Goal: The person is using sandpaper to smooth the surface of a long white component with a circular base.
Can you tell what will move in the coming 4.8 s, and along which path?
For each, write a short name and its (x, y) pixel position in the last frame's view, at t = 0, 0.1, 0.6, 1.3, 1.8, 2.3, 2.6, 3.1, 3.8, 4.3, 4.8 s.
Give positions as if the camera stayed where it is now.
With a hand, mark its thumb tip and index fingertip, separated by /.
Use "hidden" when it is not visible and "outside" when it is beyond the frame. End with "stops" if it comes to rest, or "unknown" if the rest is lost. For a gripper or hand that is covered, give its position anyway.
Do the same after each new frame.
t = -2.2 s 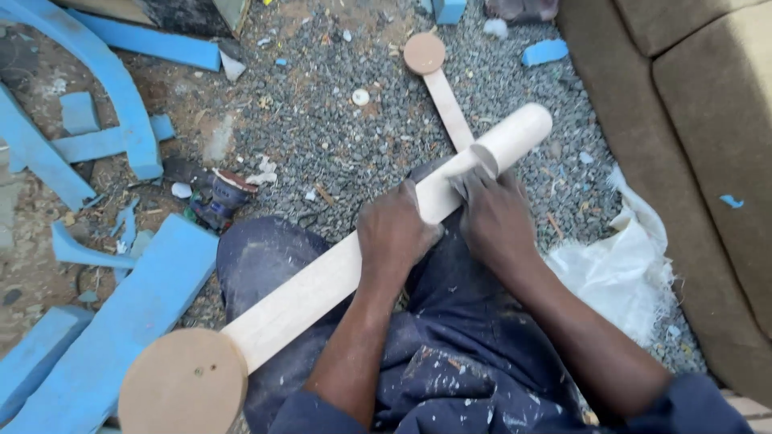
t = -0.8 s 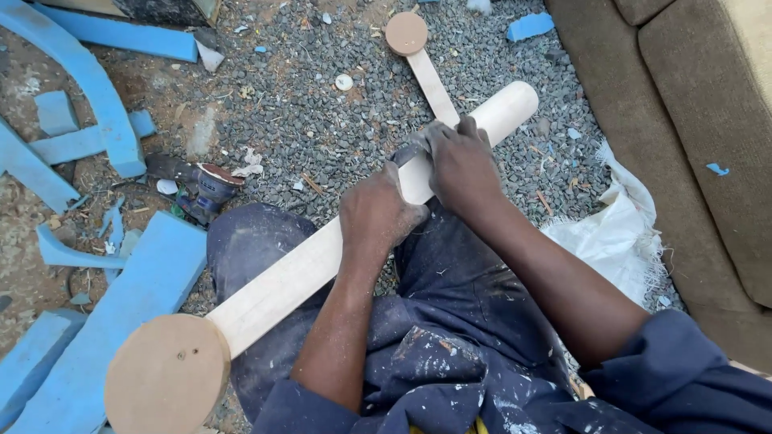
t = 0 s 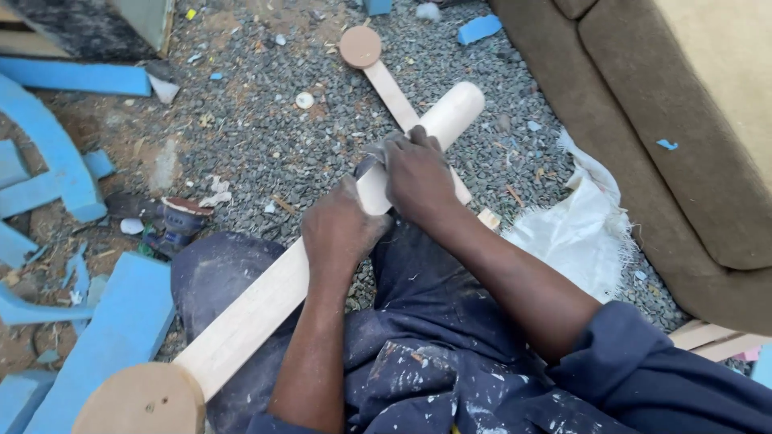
small gray sandpaper piece: (376, 157) (387, 156) (400, 168) (383, 157) (374, 161) (378, 166) (397, 182) (371, 171) (382, 188) (375, 188) (370, 194)
left hand: (381, 216)/(354, 203) (380, 221)/(351, 205) (378, 227)/(347, 206) (374, 223)/(348, 207) (377, 224)/(349, 207) (375, 225)/(348, 210) (374, 226)/(349, 211) (375, 224)/(349, 206) (364, 238)/(334, 213) (321, 212)/(318, 240) (320, 208)/(316, 257)
right hand: (397, 163)/(385, 153) (407, 169)/(390, 151) (419, 185)/(404, 161) (397, 175)/(380, 154) (383, 171)/(374, 156) (393, 175)/(377, 156) (411, 199)/(400, 174) (377, 190)/(374, 156) (379, 210)/(379, 169) (372, 202)/(369, 166) (366, 207)/(365, 172)

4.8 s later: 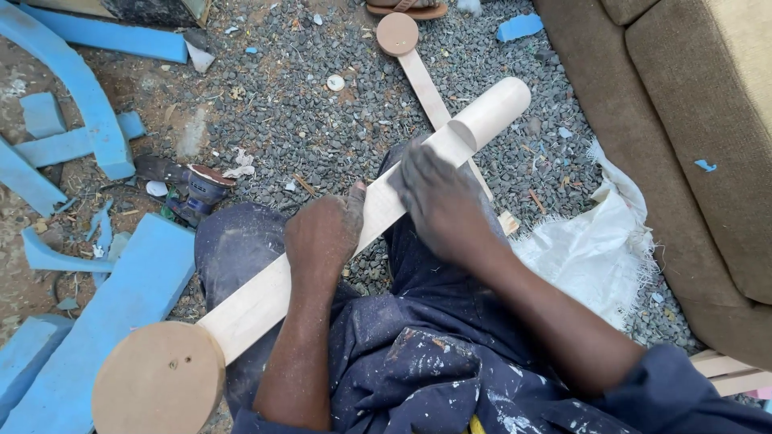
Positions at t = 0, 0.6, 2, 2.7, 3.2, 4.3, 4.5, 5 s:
small gray sandpaper piece: (405, 178) (398, 196) (417, 184) (437, 171) (399, 212) (414, 193) (431, 172) (391, 216)
left hand: (355, 187)/(344, 236) (359, 185)/(341, 236) (359, 185)/(342, 231) (362, 189)/(344, 230) (369, 195)/(350, 212) (357, 184)/(347, 216) stops
right hand: (401, 191)/(402, 156) (393, 214)/(392, 181) (428, 215)/(413, 177) (447, 199)/(436, 160) (418, 240)/(394, 199) (432, 223)/(410, 192) (441, 206)/(431, 166) (410, 248)/(387, 209)

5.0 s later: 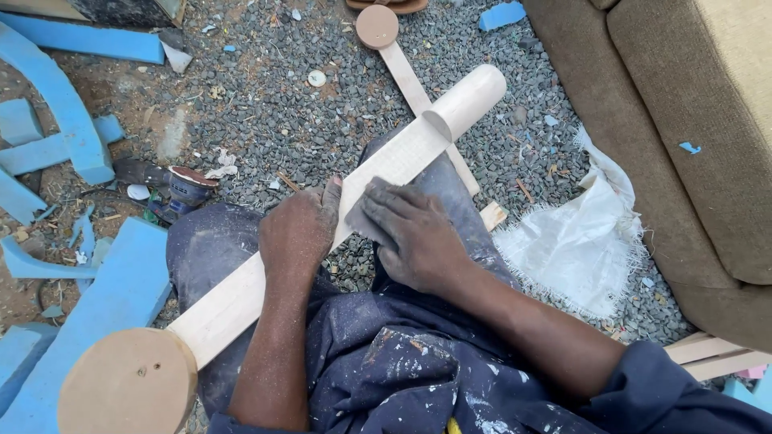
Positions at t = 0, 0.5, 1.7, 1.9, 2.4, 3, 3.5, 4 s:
small gray sandpaper piece: (368, 212) (387, 182) (409, 159) (377, 188) (414, 160) (378, 190) (404, 167) (389, 180)
left hand: (335, 182)/(325, 216) (333, 184)/(325, 221) (330, 184)/(324, 220) (333, 183)/(325, 221) (333, 182)/(324, 215) (330, 185)/(325, 209) (321, 185)/(319, 188) (342, 199)/(340, 180)
right hand: (388, 244)/(363, 205) (399, 216)/(382, 177) (416, 191)/(414, 146) (395, 225)/(375, 183) (422, 191)/(416, 147) (395, 226)/(376, 183) (407, 198)/(402, 152) (402, 219)/(383, 171)

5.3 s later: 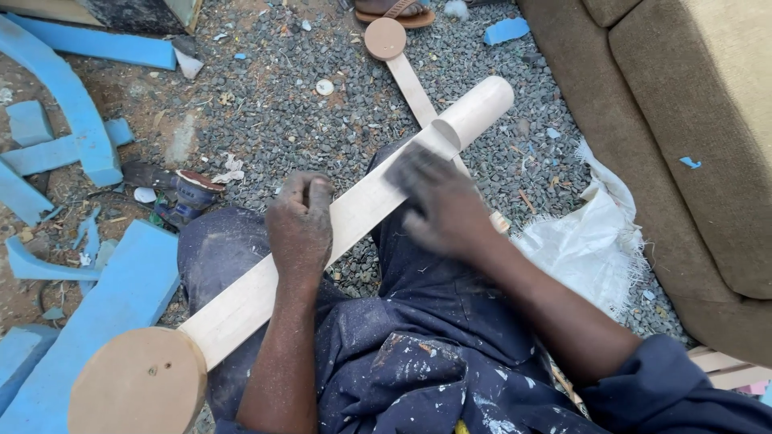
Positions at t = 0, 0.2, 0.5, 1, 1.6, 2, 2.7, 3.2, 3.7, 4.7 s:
long white wooden piece with round base: (296, 258) (288, 260) (287, 260) (293, 260) (297, 257) (297, 259) (297, 258) (294, 261) (298, 265) (308, 277)
small gray sandpaper piece: (407, 169) (361, 207) (357, 183) (340, 227) (420, 159) (429, 165) (429, 172) (430, 180) (411, 184) (377, 196)
left hand: (315, 185)/(329, 185) (297, 204)/(310, 181) (282, 192)/(287, 172) (298, 186)/(307, 174) (360, 205)/(349, 185) (382, 227)/(358, 181) (343, 266)/(303, 229) (358, 249)/(319, 215) (367, 250)/(340, 223) (369, 257)/(331, 222)
right hand: (406, 216)/(395, 168) (381, 241)/(353, 197) (368, 242)/(345, 181) (378, 277)/(335, 215) (423, 199)/(413, 155) (450, 192)/(428, 160) (453, 202)/(426, 163) (455, 207)/(430, 165) (436, 215)/(398, 179) (399, 226)/(368, 190)

